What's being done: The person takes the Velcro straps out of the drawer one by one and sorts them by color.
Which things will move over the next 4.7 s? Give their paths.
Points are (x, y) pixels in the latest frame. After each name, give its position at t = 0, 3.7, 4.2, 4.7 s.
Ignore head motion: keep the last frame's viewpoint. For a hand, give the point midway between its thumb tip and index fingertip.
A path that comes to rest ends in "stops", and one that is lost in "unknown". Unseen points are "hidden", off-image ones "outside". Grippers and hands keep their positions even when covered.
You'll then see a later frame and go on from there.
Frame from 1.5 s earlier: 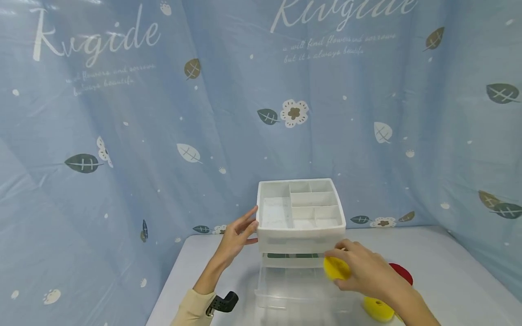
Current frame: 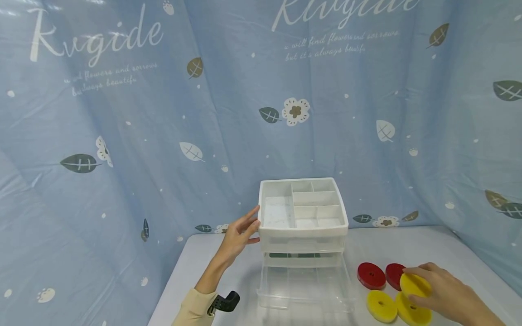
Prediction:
yellow Velcro strap roll: (415, 286) hidden hidden (431, 305)

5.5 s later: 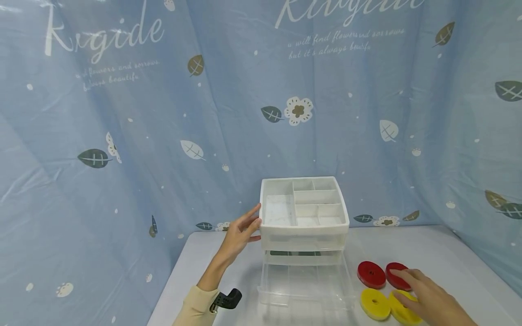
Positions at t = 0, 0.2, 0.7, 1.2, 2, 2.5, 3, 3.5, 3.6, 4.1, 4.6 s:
clear plastic drawer: (306, 283) (306, 283) (306, 283) (306, 283) (306, 283) (306, 283) (305, 284) (305, 280) (305, 278) (304, 269) (305, 264)
right hand: (394, 294) (384, 289) (367, 283) (352, 286) (345, 292) (341, 291) (338, 296) (338, 287) (337, 285) (335, 273) (337, 265)

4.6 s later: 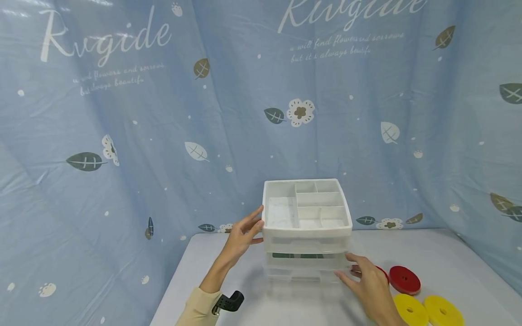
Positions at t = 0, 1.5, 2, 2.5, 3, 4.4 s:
right hand: (340, 267) (340, 251) (340, 253) (343, 256) (342, 266) (315, 274)

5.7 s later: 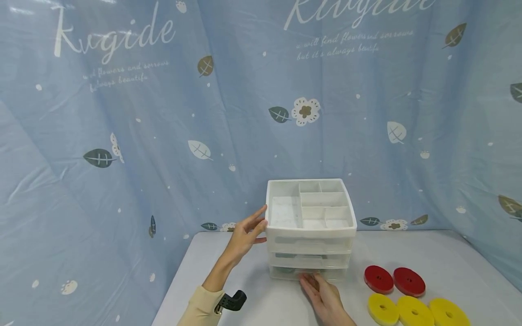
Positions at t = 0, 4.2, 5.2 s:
clear plastic drawer: (308, 273) (312, 298) (311, 299)
right hand: (316, 275) (314, 320) (317, 292)

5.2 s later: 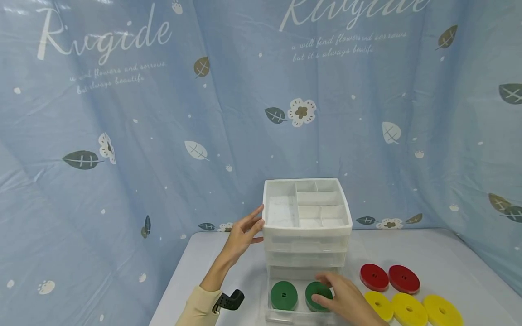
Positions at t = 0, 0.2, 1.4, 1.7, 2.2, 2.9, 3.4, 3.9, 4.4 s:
green Velcro strap roll: (318, 296) (318, 296) (315, 295) (315, 295) (314, 294) (315, 292) (322, 291) (336, 293) (355, 301)
right hand: (313, 293) (312, 295) (309, 301) (309, 301) (308, 300) (309, 297) (313, 297) (328, 301) (346, 311)

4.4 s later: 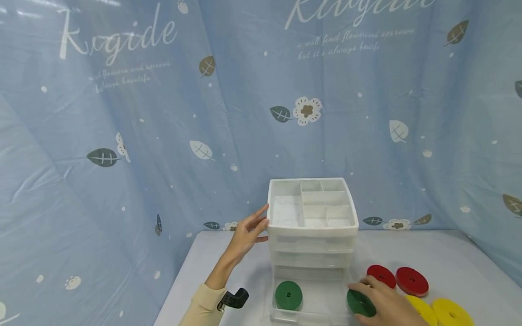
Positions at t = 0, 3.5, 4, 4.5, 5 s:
right hand: (351, 312) outside (348, 308) (326, 296) (309, 294)

